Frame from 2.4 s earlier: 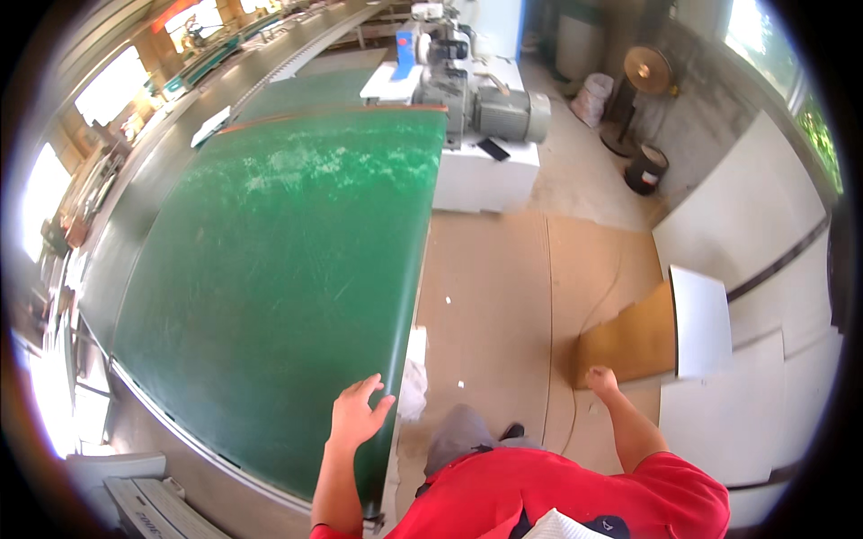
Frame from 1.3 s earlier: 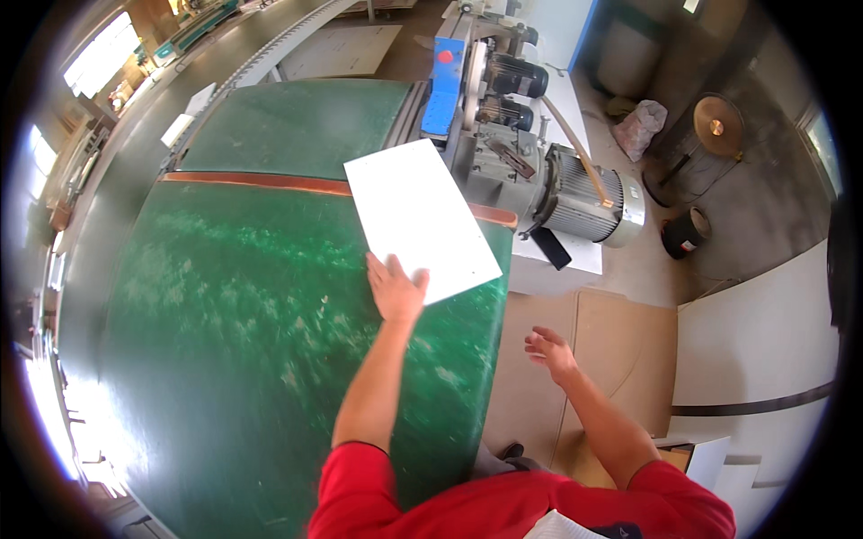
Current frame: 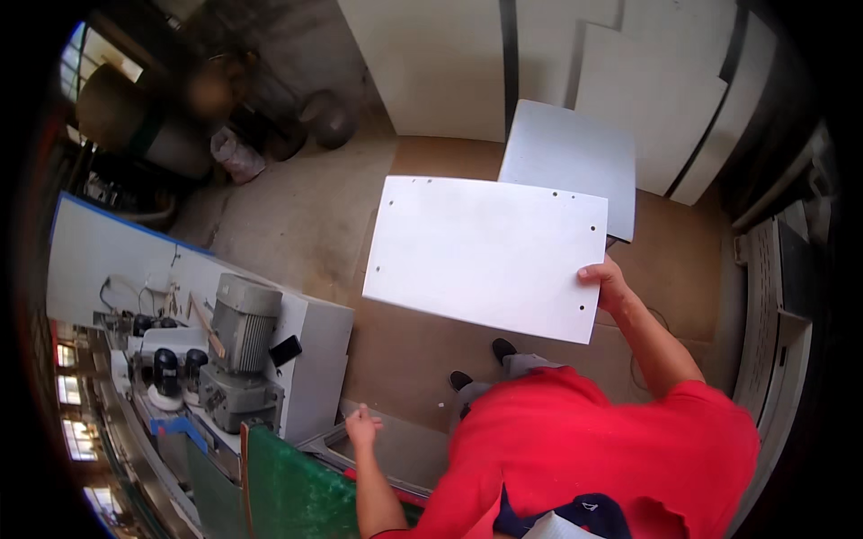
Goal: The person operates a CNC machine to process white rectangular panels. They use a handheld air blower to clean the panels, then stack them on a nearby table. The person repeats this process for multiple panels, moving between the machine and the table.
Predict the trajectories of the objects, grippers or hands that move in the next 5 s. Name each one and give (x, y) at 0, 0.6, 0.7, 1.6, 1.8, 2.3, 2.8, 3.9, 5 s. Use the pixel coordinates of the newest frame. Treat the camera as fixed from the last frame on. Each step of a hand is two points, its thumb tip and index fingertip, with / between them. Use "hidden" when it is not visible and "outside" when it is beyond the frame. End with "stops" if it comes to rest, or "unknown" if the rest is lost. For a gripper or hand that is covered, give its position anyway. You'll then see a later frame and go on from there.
small white drilled panel: (485, 256) (569, 168) (562, 155) stops
small white drilled panel: hidden hidden hidden hidden hidden hidden (262, 518) (262, 518) (278, 491)
blue and black air blow gun: hidden hidden hidden hidden hidden hidden (804, 402) (417, 510) (284, 459)
left hand: (364, 404)/(374, 415) (418, 385)/(415, 395) (436, 378)/(432, 388) (702, 311)/(697, 312) (732, 327)/(729, 331) (728, 434)/(719, 431) (697, 450)/(688, 447) (364, 536)/(359, 538) (350, 488)/(342, 500)
right hand: (582, 273)/(565, 247) (643, 203)/(655, 198) (644, 269)/(656, 252) (736, 463)/(731, 466) (744, 488)/(736, 494) (771, 471)/(769, 475) (794, 404)/(795, 399) (426, 455)/(447, 441) (335, 439)/(337, 429)

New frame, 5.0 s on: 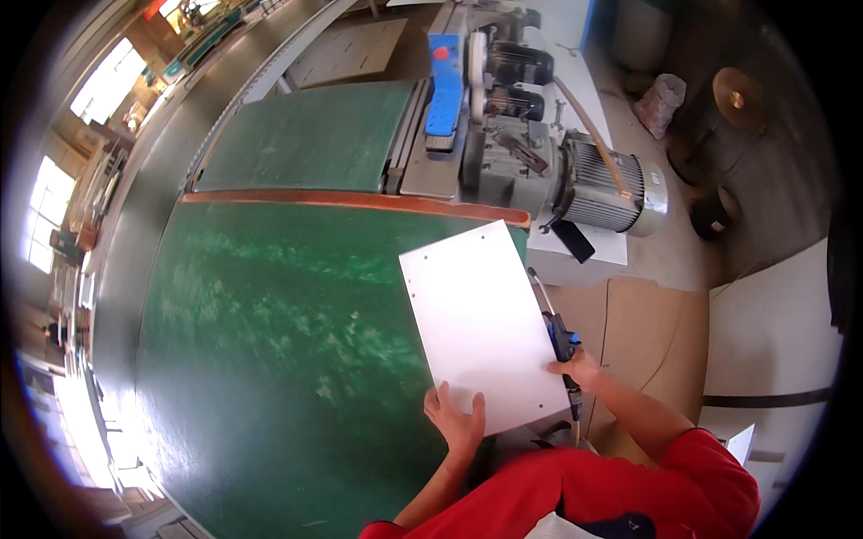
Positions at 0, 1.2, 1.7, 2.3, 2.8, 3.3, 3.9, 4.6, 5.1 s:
small white drilled panel: (740, 445) (740, 445) (722, 484) outside hidden hidden hidden hidden hidden
small white drilled panel: (483, 327) (729, 486) (722, 493) outside hidden hidden hidden hidden hidden
blue and black air blow gun: (562, 342) outside outside outside hidden outside hidden (578, 296) (473, 251)
large white panel: hidden hidden hidden hidden hidden hidden (412, 156) (412, 156) (337, 161)
left hand: (476, 395)/(444, 382) (711, 485)/(707, 485) (726, 449)/(731, 432) (707, 523)/(719, 504) outside (618, 526)/(622, 509) (519, 496)/(508, 482) (366, 357)/(360, 356) (267, 238)/(246, 239)
right hand: (549, 368)/(554, 362) (689, 538)/outside (699, 526)/(695, 525) outside unknown

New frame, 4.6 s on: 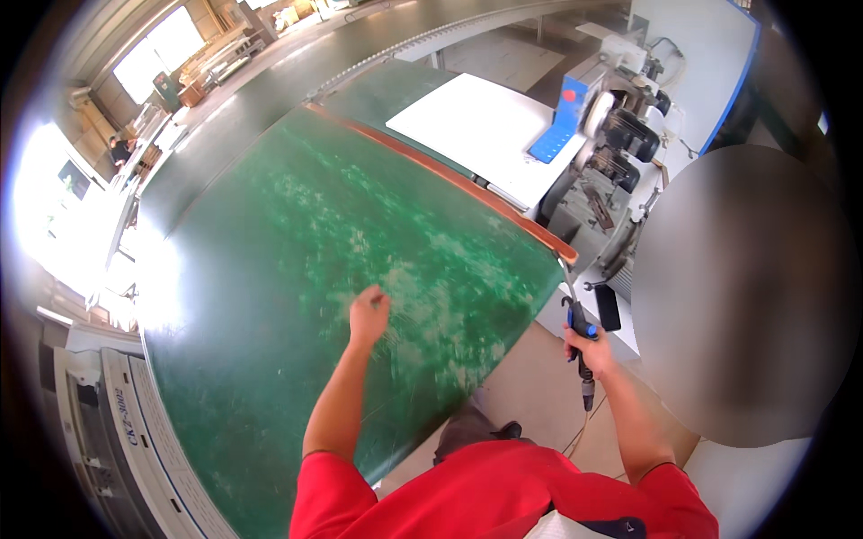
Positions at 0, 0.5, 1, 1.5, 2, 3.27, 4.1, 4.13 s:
blue and black air blow gun: (580, 330) (546, 303) (555, 278) (569, 367) (611, 465) outside outside outside
large white panel: (485, 132) (448, 135) (428, 144) (446, 314) (530, 457) outside outside outside
left hand: (386, 298)/(382, 296) (361, 171)/(343, 163) (343, 217)/(333, 209) (313, 380)/(291, 373) (332, 387)/(332, 402) outside/(646, 537) outside outside
right hand: (567, 336)/(565, 335) (537, 301)/(545, 311) (536, 281)/(549, 287) (552, 376)/(555, 378) (591, 478)/(599, 469) outside outside outside

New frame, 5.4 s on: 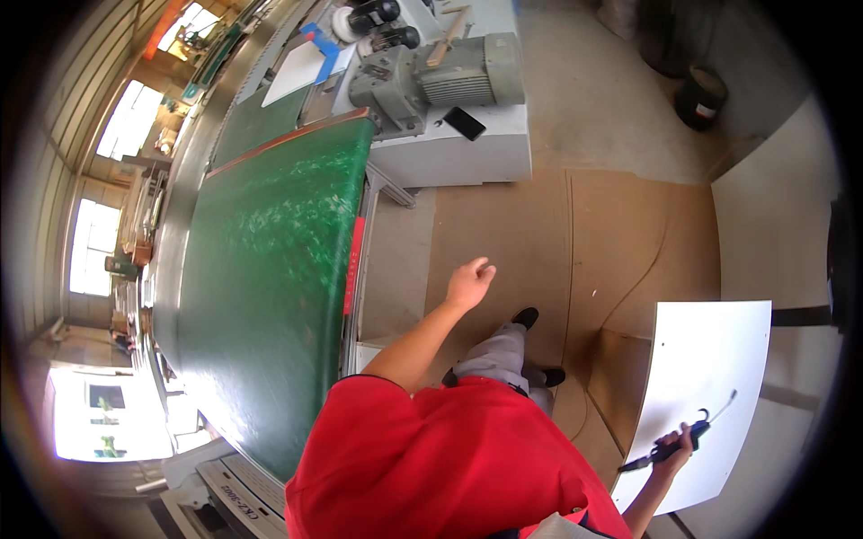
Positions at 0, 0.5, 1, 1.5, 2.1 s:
blue and black air blow gun: (678, 442) (553, 303) (399, 141) (387, 113) (425, 153)
large white panel: (299, 70) (299, 70) (299, 70) (319, 125) (300, 165)
left hand: (494, 269)/(486, 258) (353, 202)/(349, 199) (306, 172)/(300, 172) (294, 167)/(283, 171) (292, 247)/(290, 257)
right hand: (683, 426)/(678, 422) (540, 307)/(542, 303) (389, 140)/(401, 147) (381, 114)/(389, 117) (415, 162)/(421, 164)

